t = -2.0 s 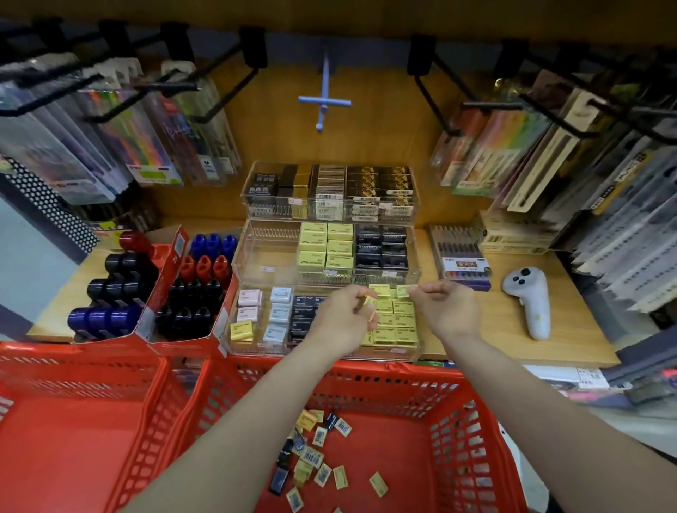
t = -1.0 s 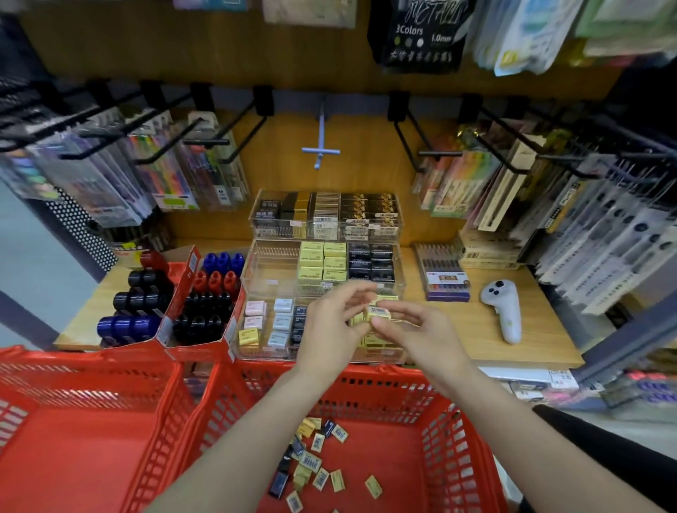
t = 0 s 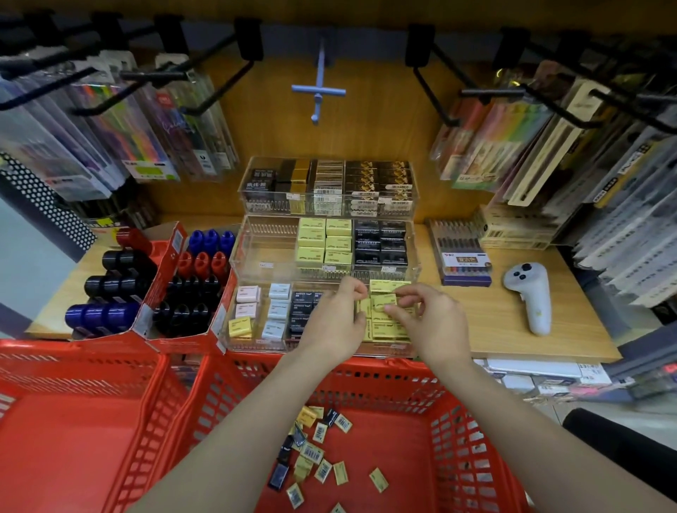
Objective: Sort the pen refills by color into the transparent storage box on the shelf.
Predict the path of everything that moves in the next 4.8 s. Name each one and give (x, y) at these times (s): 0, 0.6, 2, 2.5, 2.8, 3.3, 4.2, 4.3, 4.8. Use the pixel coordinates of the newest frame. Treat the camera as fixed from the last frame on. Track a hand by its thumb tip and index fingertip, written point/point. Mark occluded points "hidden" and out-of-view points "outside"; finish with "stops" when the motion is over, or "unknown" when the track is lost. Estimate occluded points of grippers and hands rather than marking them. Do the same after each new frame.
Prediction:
small yellow eraser: (379, 480) (379, 480) outside (342, 478) (280, 470) (268, 458) (342, 326) (338, 324) (355, 327)
black eraser: hidden hidden hidden (346, 496) (275, 502) (260, 485) hidden hidden hidden
small yellow eraser: hidden hidden (322, 471) (322, 471) (324, 470) (326, 468) (369, 380) (374, 369) (405, 305)
large pale yellow eraser: hidden hidden (310, 454) (310, 454) hidden hidden (306, 330) (304, 327) (327, 330)
left hand: (363, 309)/(368, 291) (367, 315)/(369, 290) (274, 472)/(288, 471) (279, 486)/(293, 486) (278, 449)/(302, 462) (273, 441)/(278, 447) (340, 324)/(335, 345) (338, 319)/(334, 340) (353, 325)/(345, 344)
right hand: (382, 303)/(395, 293) (383, 304)/(390, 295) outside/(318, 477) (337, 497)/(337, 469) (276, 486)/(281, 452) (319, 481)/(326, 459) (435, 321)/(457, 321) (430, 315)/(448, 313) (390, 317)/(408, 296)

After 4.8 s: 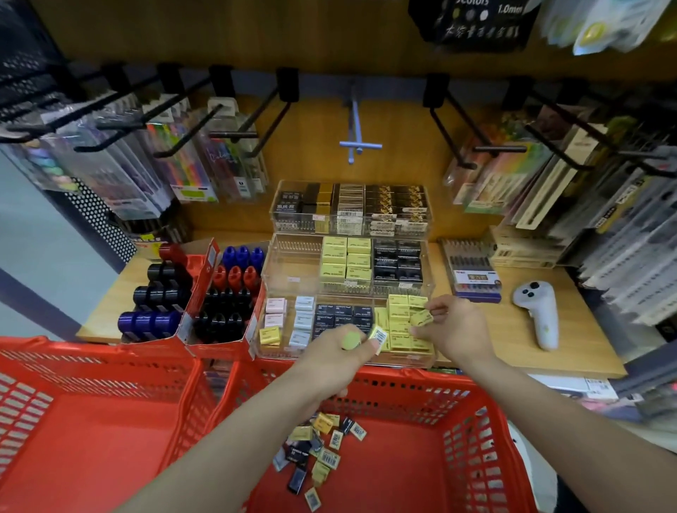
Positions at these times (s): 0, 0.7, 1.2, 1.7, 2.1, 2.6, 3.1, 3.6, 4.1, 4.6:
small yellow eraser: (378, 337) (384, 343) (423, 331) (403, 327) hidden hidden hidden hidden hidden hidden
black eraser: hidden hidden (336, 385) (345, 374) (353, 364) (364, 350) (326, 317) (323, 327) (322, 308) hidden
large pale yellow eraser: (351, 340) (366, 349) (369, 343) (372, 338) (374, 333) (392, 343) (374, 302) (361, 257) hidden hidden
small yellow eraser: hidden hidden (350, 357) (370, 336) (386, 319) (352, 337) (344, 321) (336, 306) (329, 294) (408, 314)
left hand: (375, 335)/(368, 353) (364, 343)/(374, 325) (350, 322)/(364, 357) (383, 310)/(390, 306) (407, 347)/(397, 303) (400, 374)/(395, 319) (346, 316)/(345, 295) (326, 301)/(325, 287) (344, 297)/(346, 265) (342, 307)/(354, 306)
right hand: (407, 330)/(423, 310) (395, 333)/(390, 326) (419, 338)/(423, 332) (402, 337)/(406, 329) (399, 316)/(392, 321) (399, 346)/(390, 338) (371, 311)/(376, 297) (360, 261)/(367, 244) (353, 267)/(354, 270) (410, 303)/(406, 317)

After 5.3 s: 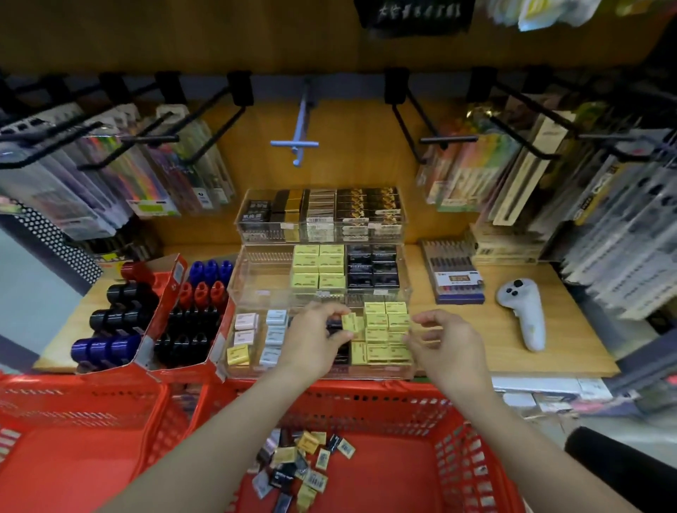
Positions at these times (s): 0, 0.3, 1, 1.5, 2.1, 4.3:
black eraser: hidden hidden (329, 326) (337, 325) (339, 317) (348, 343)
small yellow eraser: (414, 327) (399, 336) hidden hidden hidden hidden
left hand: (352, 328)/(351, 305) (359, 327)/(360, 303) (340, 345)/(349, 296) (324, 345)/(327, 322) (313, 311)/(330, 344) outside
right hand: (403, 331)/(413, 320) (379, 342)/(397, 314) (354, 322)/(355, 323) (337, 329)/(334, 319) (336, 335)/(339, 305) outside

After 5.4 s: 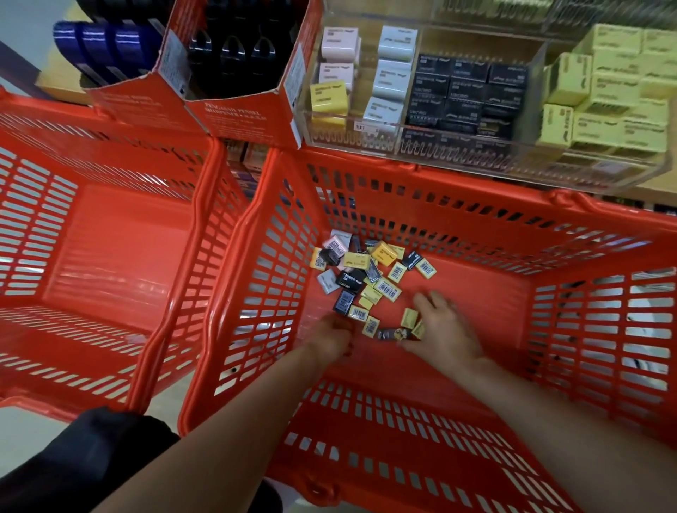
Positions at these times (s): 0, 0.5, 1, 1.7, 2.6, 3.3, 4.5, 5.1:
black and gold eraser: (392, 334) (412, 312) hidden hidden hidden hidden hidden hidden
small yellow eraser: (409, 318) (435, 308) (353, 312) (353, 324) hidden hidden hidden hidden
small yellow eraser: (420, 329) (441, 324) (354, 333) (342, 338) hidden hidden hidden hidden
large pale yellow eraser: (387, 289) (387, 289) (379, 294) (366, 301) (380, 284) outside hidden (520, 107)
small yellow eraser: (425, 268) (425, 268) (425, 268) (425, 268) (441, 276) hidden (667, 105) hidden
left hand: (345, 337)/(355, 329) (369, 313)/(373, 312) (353, 291)/(360, 285) (361, 276)/(373, 298) (398, 262)/(390, 275) outside (581, 107)/(535, 116) (595, 84)/(550, 112)
right hand: (397, 342)/(412, 300) (422, 332)/(432, 295) (370, 304)/(373, 281) (358, 318)/(365, 289) (435, 274)/(431, 271) unknown

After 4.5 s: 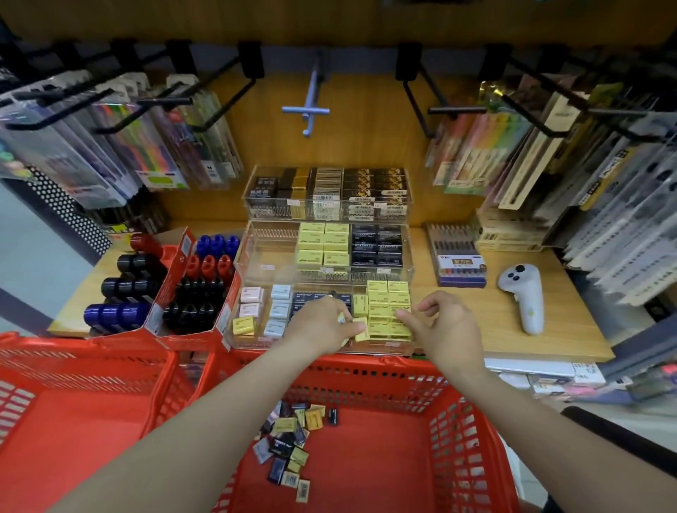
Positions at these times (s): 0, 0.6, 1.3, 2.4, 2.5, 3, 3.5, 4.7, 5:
black and gold eraser: hidden hidden (274, 314) (281, 276) (279, 279) (296, 276) (353, 271) (411, 192) (398, 192)
large pale yellow eraser: hidden (338, 323) (347, 313) (323, 247) (316, 252) hidden hidden hidden hidden
small yellow eraser: hidden hidden (272, 365) (283, 301) (278, 299) (280, 300) (323, 305) hidden hidden
left hand: (366, 320)/(349, 324) (360, 315)/(349, 326) (279, 322)/(279, 272) (268, 271)/(287, 282) (267, 273)/(285, 277) (281, 264)/(291, 269) (336, 260)/(345, 273) (350, 257)/(353, 238) (351, 251)/(345, 240)
right hand: (397, 311)/(418, 311) (362, 335)/(374, 323) (352, 321)/(351, 311) (320, 251)/(324, 232) (317, 254)/(320, 236) (302, 251)/(302, 253) (366, 277)/(359, 254) (410, 195)/(416, 183) (400, 193)/(409, 182)

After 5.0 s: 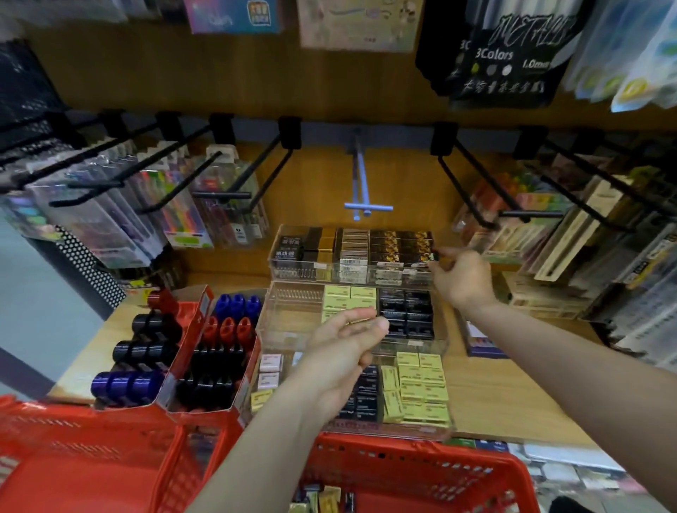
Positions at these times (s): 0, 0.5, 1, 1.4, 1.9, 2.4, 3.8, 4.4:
small yellow eraser: hidden (373, 333) (444, 371) (440, 408) (415, 410) hidden hidden hidden
small yellow eraser: hidden (337, 342) (316, 394) (358, 384) (375, 391) (428, 400) hidden hidden
black eraser: (349, 501) (349, 501) (349, 501) (349, 501) (349, 501) (349, 501) (349, 501) outside
left hand: (387, 328)/(378, 314) (391, 349)/(373, 312) (338, 405)/(333, 374) (367, 398)/(363, 376) (384, 393)/(381, 379) (433, 395)/(422, 389) outside outside
right hand: (428, 259)/(436, 247) (402, 295)/(393, 288) (443, 380)/(443, 365) (437, 413)/(437, 405) (424, 423)/(416, 408) (429, 418)/(428, 391) outside outside/(358, 501)

